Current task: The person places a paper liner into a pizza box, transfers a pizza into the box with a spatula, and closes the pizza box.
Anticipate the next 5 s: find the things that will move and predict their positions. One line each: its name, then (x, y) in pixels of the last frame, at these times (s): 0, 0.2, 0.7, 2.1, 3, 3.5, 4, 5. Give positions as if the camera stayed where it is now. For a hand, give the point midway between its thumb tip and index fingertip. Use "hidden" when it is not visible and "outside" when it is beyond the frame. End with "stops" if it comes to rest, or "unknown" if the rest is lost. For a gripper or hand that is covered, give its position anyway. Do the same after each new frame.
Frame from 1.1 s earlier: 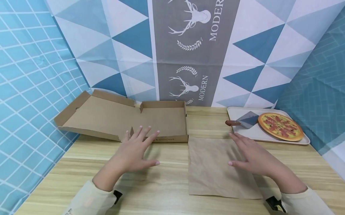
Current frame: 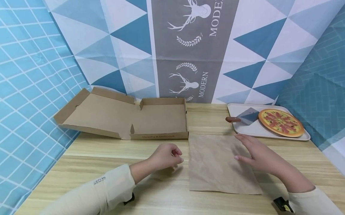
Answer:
brown paper liner: (220, 162) (220, 162) (220, 162) (221, 166) (210, 157) (200, 144) (192, 141) (190, 130)
left hand: (179, 161) (181, 160) (186, 156) (189, 150) (177, 142) (164, 136) (154, 134) (156, 133)
right hand: (233, 147) (234, 147) (234, 147) (240, 147) (242, 141) (229, 140) (220, 137) (218, 130)

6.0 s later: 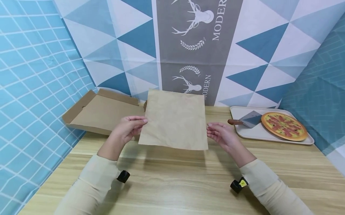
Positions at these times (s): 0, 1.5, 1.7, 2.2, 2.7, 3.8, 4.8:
brown paper liner: (175, 119) (165, 109) (168, 108) (168, 106) (169, 110) (167, 118) (167, 120)
left hand: (142, 120) (138, 102) (142, 100) (143, 97) (145, 102) (143, 113) (142, 116)
right hand: (206, 125) (188, 124) stops

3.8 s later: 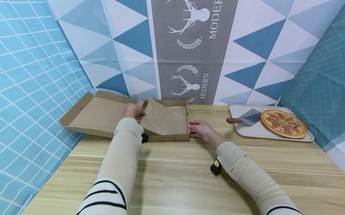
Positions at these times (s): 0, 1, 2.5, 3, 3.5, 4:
left hand: (141, 114) (141, 117) (155, 116) (170, 115) (198, 118) (221, 120)
right hand: (186, 125) (186, 125) (192, 130) (203, 142) (207, 152) (210, 160)

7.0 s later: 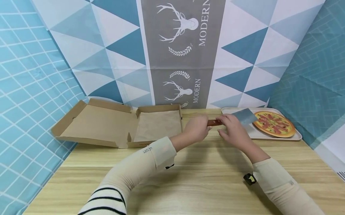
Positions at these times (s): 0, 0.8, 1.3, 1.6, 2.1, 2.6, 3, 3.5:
metal spatula with wooden handle: (239, 118) (238, 119) (236, 124) (236, 127) (236, 126) (221, 128) (221, 128) (218, 126)
left hand: (206, 127) (200, 130) (197, 134) (198, 133) (200, 131) (197, 128) (195, 127) (192, 125)
right hand: (216, 125) (211, 126) (205, 129) (204, 130) (208, 128) (225, 128) (241, 132) (270, 137)

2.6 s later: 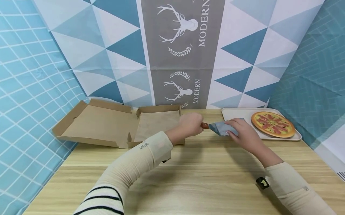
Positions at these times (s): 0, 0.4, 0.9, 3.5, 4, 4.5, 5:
metal spatula with wooden handle: (220, 128) (221, 128) (218, 126) (230, 131) (235, 132) (239, 132) (244, 131)
left hand: (197, 128) (194, 127) (192, 125) (211, 127) (215, 128) (218, 126) (226, 128)
right hand: (225, 128) (241, 132) (270, 137) (280, 139) (280, 139) unknown

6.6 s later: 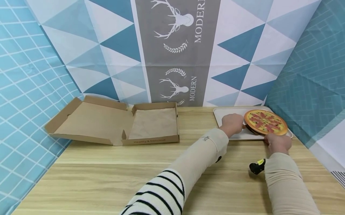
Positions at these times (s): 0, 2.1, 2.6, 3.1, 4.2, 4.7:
metal spatula with wooden handle: (249, 127) (227, 131) (226, 134) (221, 137) (203, 141) (192, 137)
round pizza: (265, 122) (243, 124) (242, 126) (240, 130) (220, 133) (210, 129)
left hand: (241, 128) (213, 131) (209, 135) (203, 137) (180, 141) (169, 139)

